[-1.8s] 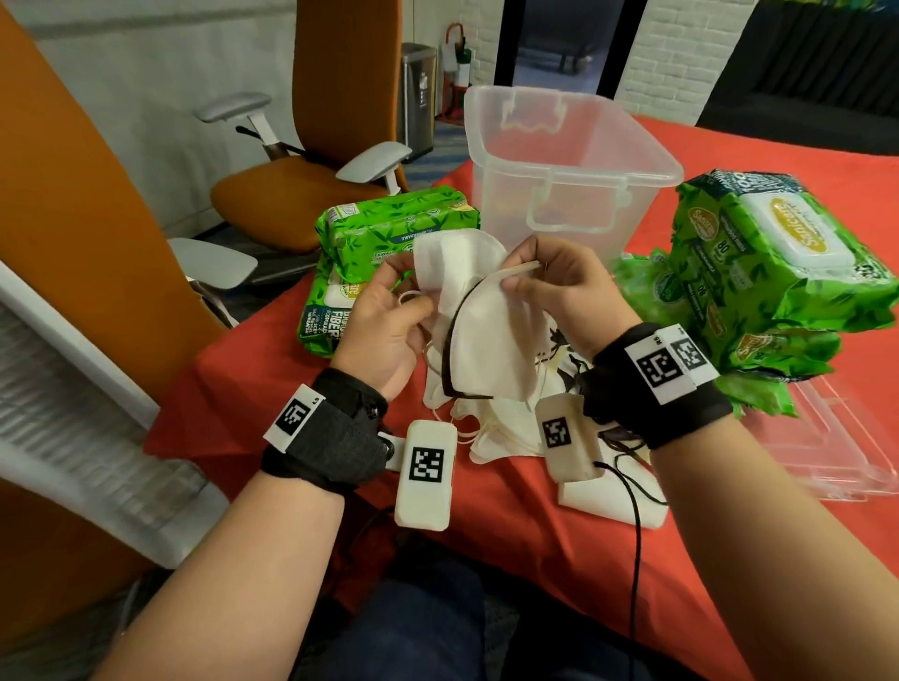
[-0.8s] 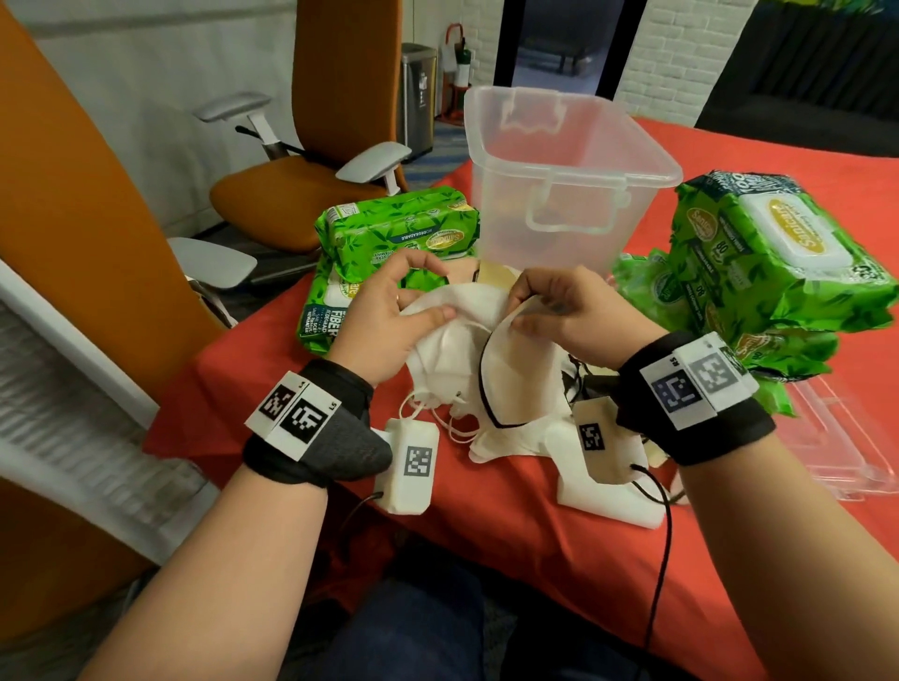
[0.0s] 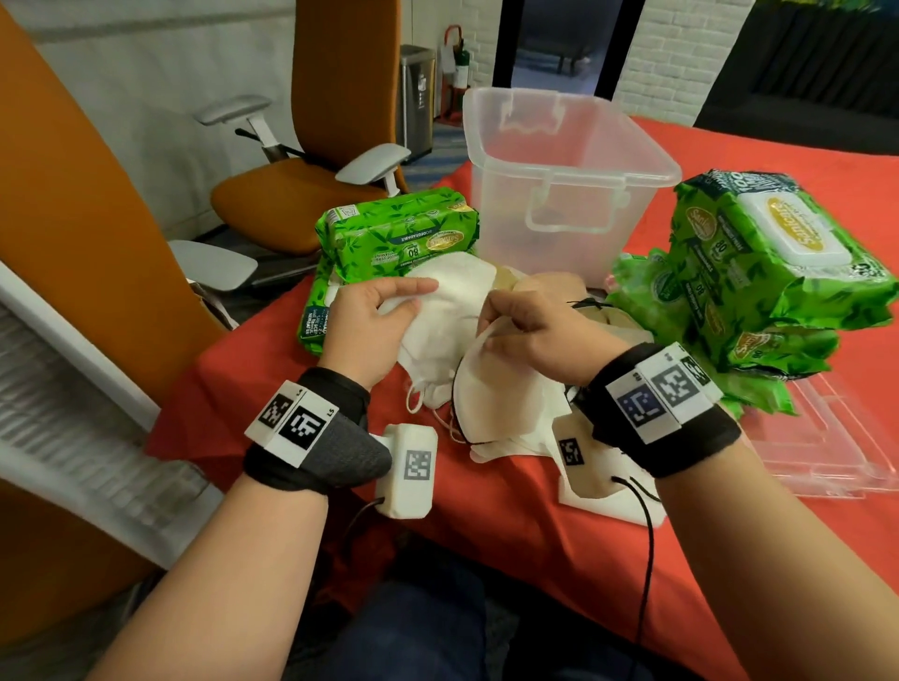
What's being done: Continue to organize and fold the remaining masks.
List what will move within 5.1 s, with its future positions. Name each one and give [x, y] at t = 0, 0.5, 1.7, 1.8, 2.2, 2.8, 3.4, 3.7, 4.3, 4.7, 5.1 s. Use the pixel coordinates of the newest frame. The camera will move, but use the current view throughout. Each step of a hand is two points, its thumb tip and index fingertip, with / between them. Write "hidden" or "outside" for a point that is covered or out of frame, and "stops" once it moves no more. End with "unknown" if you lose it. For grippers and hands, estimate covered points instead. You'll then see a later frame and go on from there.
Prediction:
stack of folded white masks: [444, 317] [473, 283] [471, 317] [482, 308] [482, 302] [470, 296] [461, 291] [448, 281] [427, 279] [450, 303] [436, 296]
white mask with black edge: [500, 390] [491, 316] hidden hidden hidden hidden hidden hidden hidden hidden hidden
left hand: [416, 299]/[437, 278] [436, 258]/[465, 264] [456, 301]/[453, 259] [459, 307]/[459, 270] [462, 293]/[462, 261] [434, 289]/[453, 253] [437, 302]/[447, 270] [436, 286]/[429, 256] [408, 287]/[402, 254] [440, 308]/[448, 270] [427, 303]/[428, 272]
right hand: [483, 343]/[479, 340] [507, 257]/[513, 246] [480, 287]/[504, 274] [482, 281]/[506, 253] [487, 280]/[524, 223] [465, 334]/[461, 301] [492, 304]/[492, 280] [467, 353]/[478, 284] [546, 306]/[539, 296] [459, 319]/[472, 267] [503, 334]/[498, 309]

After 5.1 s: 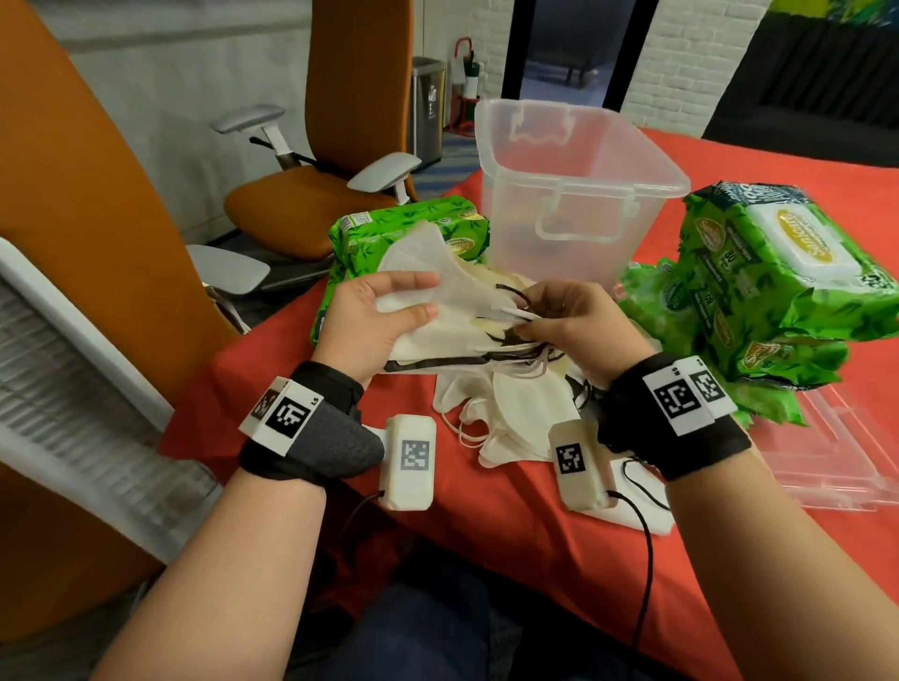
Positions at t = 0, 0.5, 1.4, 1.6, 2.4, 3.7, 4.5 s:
stack of folded white masks: [447, 302] [453, 313] [461, 331] [463, 335] [477, 338] [469, 330] [465, 320]
left hand: [438, 309]/[440, 278] [457, 314]/[436, 231] [476, 328]/[461, 252] [472, 332]/[461, 269] [468, 331]/[467, 266] [441, 322]/[472, 274] [453, 332]/[456, 297]
right hand: [512, 340]/[508, 315] [471, 304]/[484, 293] [480, 289]/[504, 295] [483, 289]/[503, 280] [467, 290]/[479, 261] [457, 303]/[489, 261] [500, 337]/[515, 277]

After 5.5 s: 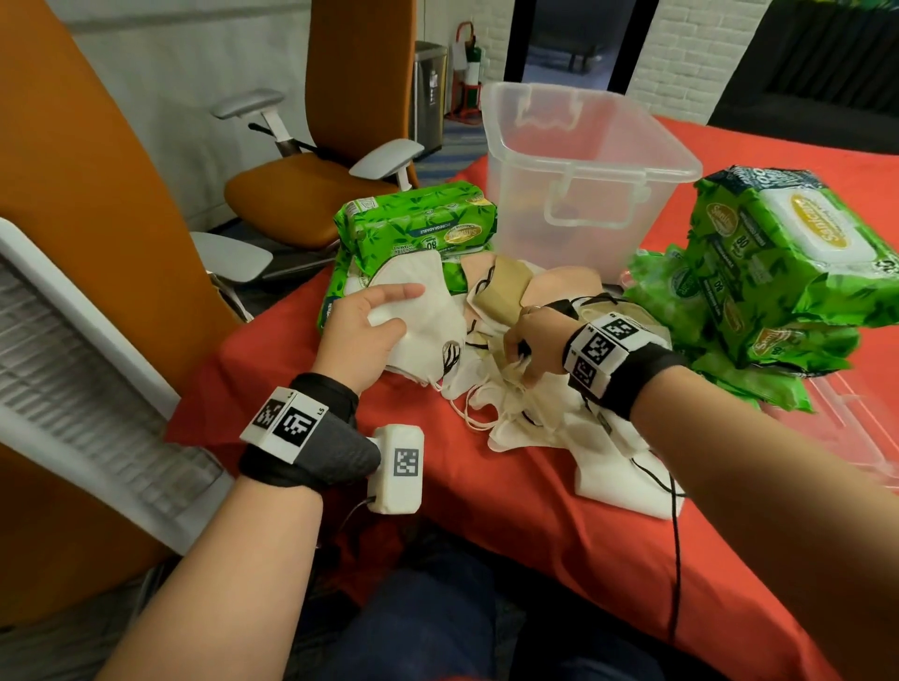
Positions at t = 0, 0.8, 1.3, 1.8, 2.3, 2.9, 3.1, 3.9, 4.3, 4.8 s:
stack of folded white masks: [421, 315] [484, 302] [457, 321] [462, 344] [446, 294] [462, 340] [464, 332] [462, 302] [479, 337] [473, 325]
black mask: hidden [547, 257] [466, 284] [488, 311] [511, 338] [502, 326] [500, 325] [484, 343] hidden hidden
left hand: [396, 327]/[424, 287] [464, 303]/[458, 270] [443, 266]/[467, 287] [453, 288]/[465, 288] [428, 241]/[470, 285] [482, 318]/[484, 270] [478, 317]/[470, 251] [468, 276]/[485, 287] [468, 299]/[490, 291] [447, 299]/[453, 259]
right hand: [520, 384]/[509, 357] [536, 226]/[539, 233] [465, 306]/[459, 299] [492, 281]/[505, 275] [491, 290]/[503, 245] [489, 274]/[519, 256] [492, 284]/[528, 272] [462, 350]/[453, 333] [481, 292]/[501, 284] [474, 298]/[504, 268]

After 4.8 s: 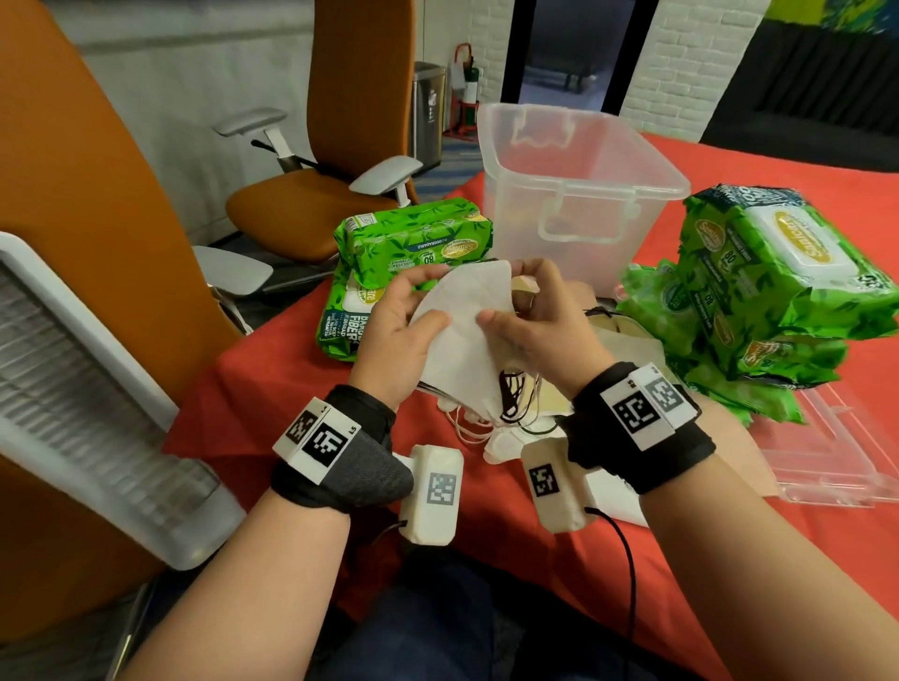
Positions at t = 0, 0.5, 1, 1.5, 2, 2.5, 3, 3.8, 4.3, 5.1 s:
stack of folded white masks: [468, 337] [470, 323] [431, 313] [415, 321] [417, 327] [442, 304] [430, 304] [458, 328] [448, 337] [443, 354]
pale pink mask: hidden hidden [471, 281] [471, 281] [487, 244] [509, 194] [474, 299] [512, 255] [469, 308] [488, 328]
tan mask with black loops: hidden hidden [503, 299] [503, 299] [493, 307] [523, 262] [434, 256] [411, 263] [410, 256] [434, 260]
left hand: [443, 312]/[448, 273] [450, 322]/[424, 271] [410, 311]/[407, 288] [403, 316]/[404, 296] [400, 321]/[403, 302] [443, 306]/[442, 283] [460, 310]/[460, 304] [436, 302]/[442, 273] [447, 292]/[455, 281] [472, 300]/[467, 299]
right hand: [469, 311]/[497, 282] [474, 345]/[497, 268] [491, 364]/[497, 304] [511, 297]/[495, 261] [511, 293]/[510, 281] [538, 237]/[543, 230] [479, 286]/[476, 249] [549, 235]/[559, 236] [482, 282]/[459, 273] [471, 271]/[488, 260]

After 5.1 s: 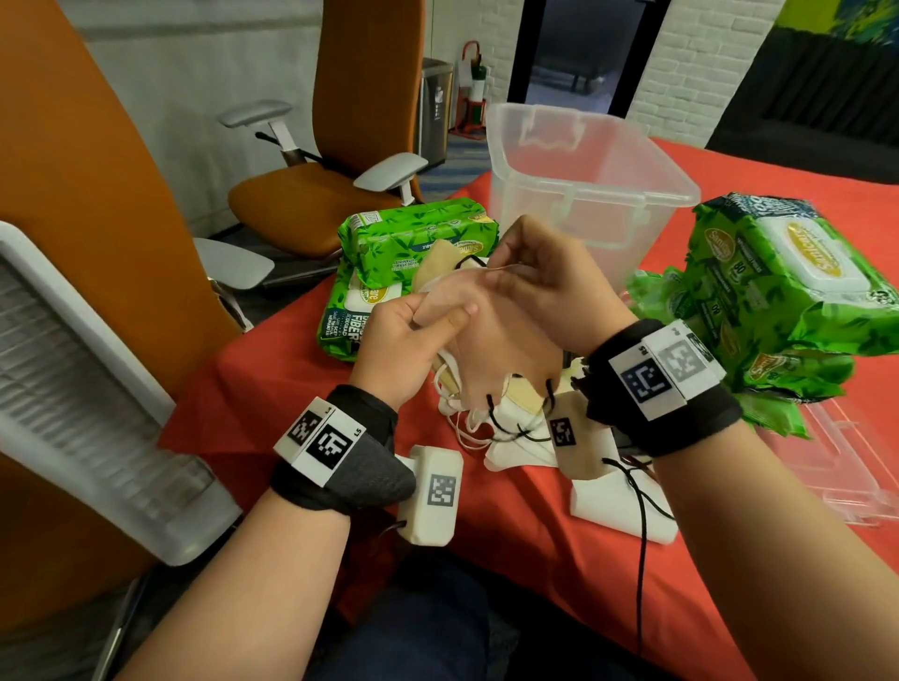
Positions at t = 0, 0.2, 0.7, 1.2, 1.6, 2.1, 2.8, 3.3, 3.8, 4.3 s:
stack of folded white masks: [447, 358] [445, 362] [443, 372] [413, 354] [424, 360] [425, 371] [444, 386] [438, 396] [436, 392] [438, 384]
pale pink mask: [494, 334] [492, 337] [485, 348] [517, 311] [537, 309] [498, 300] [487, 302] [486, 329] [498, 313] [476, 342]
tan mask with black loops: [441, 263] [444, 261] [445, 269] [430, 306] [425, 292] [433, 300] [445, 309] [447, 336] [433, 321] hidden
left hand: [478, 304]/[473, 303] [478, 317]/[475, 301] [461, 324]/[449, 262] [409, 287]/[424, 272] [409, 312]/[423, 274] [406, 321]/[434, 290] [491, 332]/[476, 310] [467, 328]/[477, 322] [460, 344]/[457, 298] [454, 350]/[453, 293]
right hand: [478, 275]/[496, 264] [470, 281]/[475, 258] [449, 317]/[453, 283] [526, 276]/[536, 271] [562, 259]/[524, 218] [488, 281]/[429, 235] [470, 295]/[461, 237] [479, 307]/[509, 302] [492, 278]/[490, 214] [455, 311]/[482, 298]

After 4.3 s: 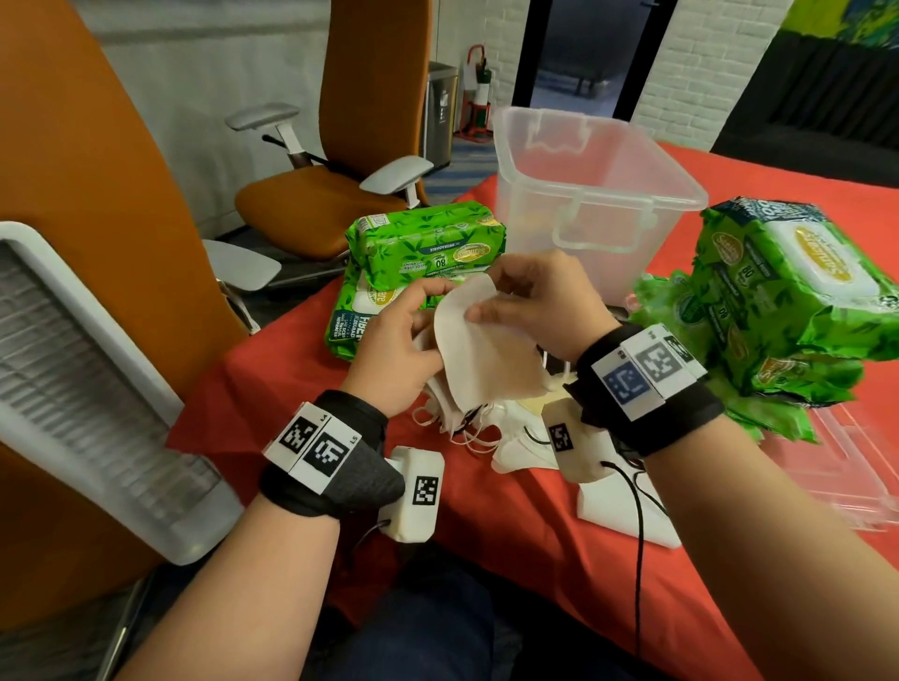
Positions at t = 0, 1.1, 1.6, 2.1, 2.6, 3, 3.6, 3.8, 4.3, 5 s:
stack of folded white masks: [447, 386] [475, 320] [482, 308] [470, 343] [445, 345] [447, 345] [448, 345] [460, 352] [435, 367] [411, 342]
pale pink mask: [485, 344] [480, 316] [482, 308] [470, 343] hidden hidden hidden hidden hidden hidden
black mask: hidden hidden hidden hidden [531, 345] [533, 343] [535, 283] [505, 271] [445, 342] [445, 336]
pale yellow mask: hidden hidden hidden hidden hidden hidden [490, 317] [482, 314] [459, 306] [508, 316]
left hand: [462, 352]/[462, 296] [443, 310]/[444, 257] [433, 289]/[397, 260] [446, 349]/[469, 314] [429, 344]/[436, 315] [428, 343]/[436, 313] [423, 333]/[438, 312] [439, 289]/[454, 312] [445, 332]/[451, 325] [430, 325]/[429, 309]
right hand: [463, 313]/[491, 301] [469, 304]/[475, 279] [471, 326]/[494, 278] [489, 349]/[502, 322] [525, 354]/[554, 340] [539, 358]/[554, 347] [540, 303]/[544, 290] [503, 298]/[507, 282] [471, 315]/[463, 319] [508, 292]/[513, 275]

